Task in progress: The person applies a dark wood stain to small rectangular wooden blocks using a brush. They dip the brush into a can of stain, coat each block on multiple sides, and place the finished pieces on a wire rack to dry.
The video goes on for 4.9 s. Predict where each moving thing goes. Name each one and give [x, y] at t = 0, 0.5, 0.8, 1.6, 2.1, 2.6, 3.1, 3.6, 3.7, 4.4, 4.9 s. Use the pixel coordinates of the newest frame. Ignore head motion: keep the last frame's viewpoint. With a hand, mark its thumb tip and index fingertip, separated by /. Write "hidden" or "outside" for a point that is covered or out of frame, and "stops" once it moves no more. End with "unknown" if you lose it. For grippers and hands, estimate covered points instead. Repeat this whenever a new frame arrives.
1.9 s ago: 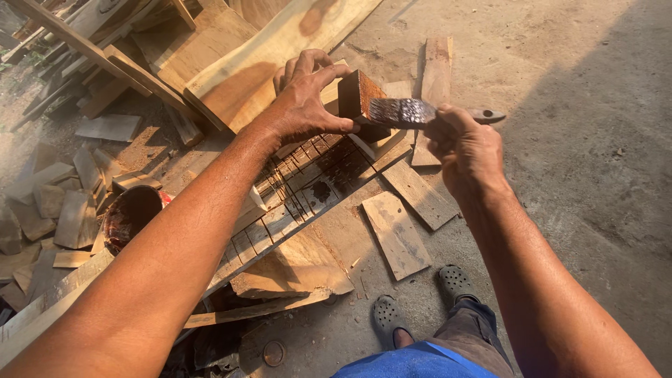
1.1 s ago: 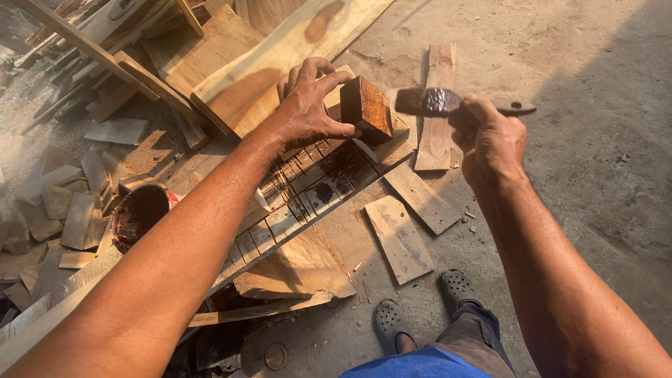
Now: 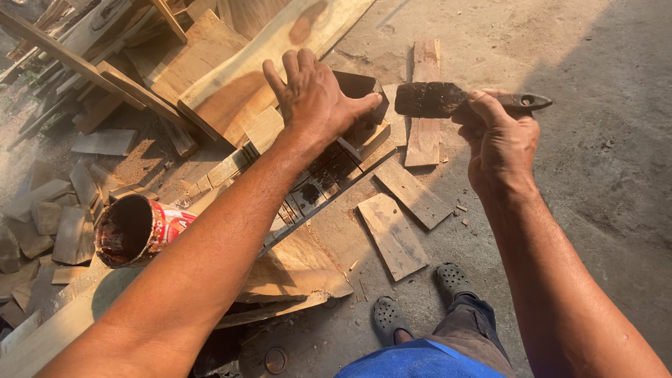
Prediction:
dark-handled paintbrush: [467, 102] [461, 117] [435, 122] [419, 113] [426, 112] [419, 114] [418, 125] [426, 124] [431, 115] [439, 104] [444, 85]
dark-stained wooden block: [359, 100] [352, 105] [347, 106] stops
left hand: [379, 103]/[326, 85] [372, 116]/[313, 83] [337, 128]/[348, 65] [311, 115]/[320, 69] [295, 79]/[310, 95] [294, 75]/[317, 95] stops
right hand: [476, 97]/[476, 97] [475, 119]/[474, 123] [452, 123]/[450, 133] [432, 115]/[431, 124] [442, 116]/[440, 126] [434, 117]/[435, 126] [432, 124]/[429, 129] [435, 119]/[436, 122] [441, 113]/[441, 118] [435, 99]/[445, 100] [455, 86]/[458, 95]

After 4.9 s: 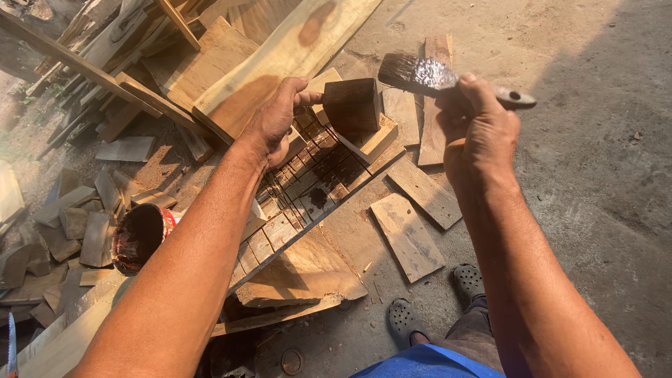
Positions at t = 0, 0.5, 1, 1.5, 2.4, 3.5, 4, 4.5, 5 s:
dark-handled paintbrush: [452, 83] [446, 101] [449, 111] [385, 24] outside [367, 11] [377, 10] [371, 35] [383, 60]
dark-stained wooden block: [351, 106] [351, 106] [350, 103] [351, 101] [336, 95] [319, 94] [313, 100] [318, 111] [309, 107]
left hand: [302, 82]/[322, 102] [302, 82]/[320, 98] [303, 82]/[321, 97] [301, 79]/[323, 94] [375, 110]/[298, 80] [274, 111]/[285, 137] [296, 98]/[270, 147] [303, 91]/[284, 149] [328, 106]/[279, 140]
right hand: [464, 83]/[468, 92] [455, 104]/[456, 109] [450, 102]/[452, 102] [380, 22]/[387, 8] outside [362, 6]/[363, 3] [369, 8]/[369, 8] [365, 35]/[367, 33] [380, 58]/[379, 61]

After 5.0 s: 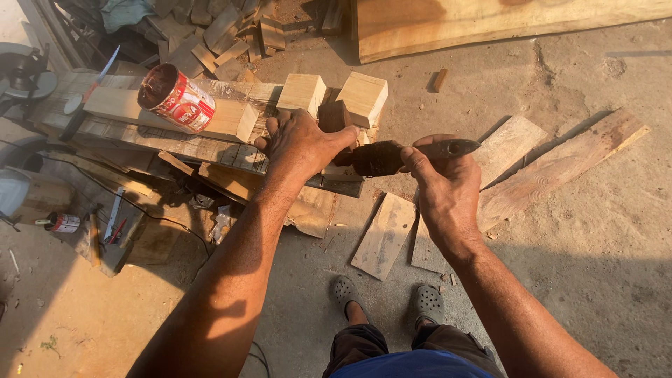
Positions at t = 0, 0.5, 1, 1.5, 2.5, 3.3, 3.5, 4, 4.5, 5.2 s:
dark-handled paintbrush: [412, 155] [460, 137] [438, 144] [415, 141] [420, 75] [520, 108] [507, 111] [423, 151] [469, 89] [501, 112]
dark-stained wooden block: [336, 126] [346, 141] [344, 142] [343, 143] [345, 139] [368, 126] [349, 142] [347, 144] [348, 143] [367, 140]
left hand: [353, 138]/[307, 123] [327, 161]/[332, 122] [328, 161]/[333, 127] [331, 161]/[335, 127] [333, 158]/[334, 118] [344, 147]/[342, 110] [328, 161]/[326, 126] [326, 164]/[324, 134] [327, 163]/[324, 130] [361, 159]/[357, 121]
right hand: [407, 153]/[411, 151] [472, 134]/[471, 137] [440, 142]/[440, 150] [434, 136]/[434, 143] [421, 76]/[428, 69] [517, 101]/[524, 95] [508, 102]/[506, 101] [436, 140]/[437, 145] [462, 86]/[462, 86] [501, 104]/[507, 100]

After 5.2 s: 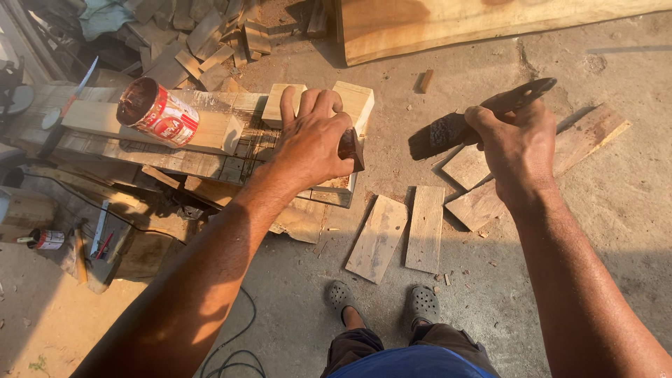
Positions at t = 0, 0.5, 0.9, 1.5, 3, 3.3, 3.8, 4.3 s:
dark-handled paintbrush: [479, 120] [430, 112] [410, 112] [409, 105] [371, 66] [314, 124] [359, 85] [364, 85]
dark-stained wooden block: [351, 150] [323, 149] [321, 150] [320, 149] [275, 127] [263, 121] [255, 142] [270, 160]
left hand: [345, 168]/[340, 131] [308, 171]/[298, 141] [303, 173]/[293, 142] [302, 174]/[292, 143] [254, 139]/[273, 163] [248, 133]/[259, 145] [242, 163]/[255, 172] [251, 189]/[263, 189]
right hand: [479, 112]/[484, 107] [437, 106]/[438, 111] [419, 113]/[422, 119] [410, 107]/[415, 110] [367, 66]/[372, 62] [312, 133]/[314, 126] [345, 89]/[350, 87] [367, 83]/[369, 90]

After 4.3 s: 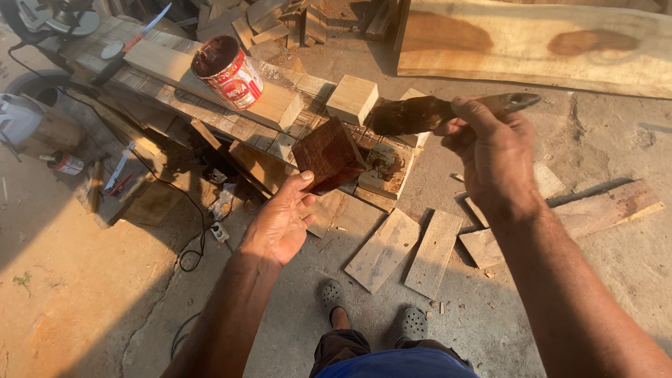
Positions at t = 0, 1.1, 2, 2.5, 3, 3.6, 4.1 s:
dark-handled paintbrush: [452, 111] [482, 135] [400, 154] [412, 94] [210, 33] [223, 30] [227, 11]
dark-stained wooden block: [329, 155] [321, 143] stops
pale wooden block with stain marks: [385, 169] [385, 169] [359, 180] [357, 173] [345, 164] stops
left hand: [308, 179]/[312, 180] [353, 175]/[312, 164] [354, 207]/[328, 160] [361, 204]/[330, 160] [374, 200]/[339, 158] [374, 206]/[346, 158] [375, 201]/[350, 153]
right hand: [455, 110]/[456, 117] [478, 131]/[487, 128] [413, 143]/[416, 147] [405, 88]/[405, 87] [202, 36]/[203, 13] [227, 45]/[232, 35] [220, 9]/[223, 6]

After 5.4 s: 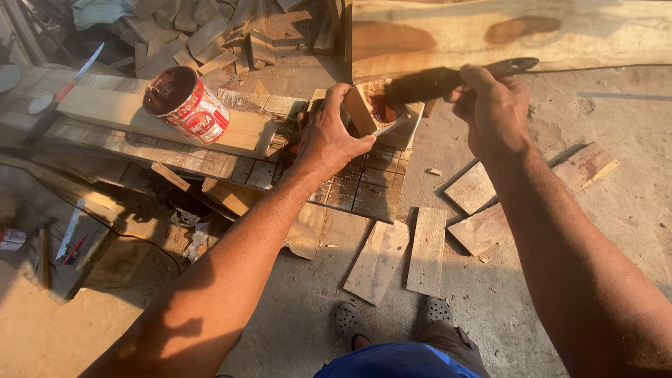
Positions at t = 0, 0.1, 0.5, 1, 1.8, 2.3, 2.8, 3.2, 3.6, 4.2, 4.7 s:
dark-handled paintbrush: [460, 79] [434, 76] [431, 75] [430, 74] [449, 86] [463, 62] [432, 66] [485, 73] [444, 73] [483, 61] [474, 64]
left hand: [371, 140]/[348, 86] [370, 141]/[347, 88] [367, 141]/[347, 89] [366, 141]/[348, 86] [361, 138]/[346, 85] [358, 144]/[347, 84] [360, 142]/[337, 65] [360, 144]/[339, 70] [368, 135]/[339, 65] [360, 107]/[338, 90] [354, 101]/[346, 88]
right hand: [462, 71]/[458, 78] [450, 69]/[447, 73] [441, 65]/[442, 70] [443, 69]/[443, 76] [459, 75]/[456, 78] [461, 53]/[460, 57] [437, 56]/[435, 58] [477, 64]/[471, 68] [464, 58]/[464, 58] [481, 52]/[481, 60] [483, 53]/[485, 60]

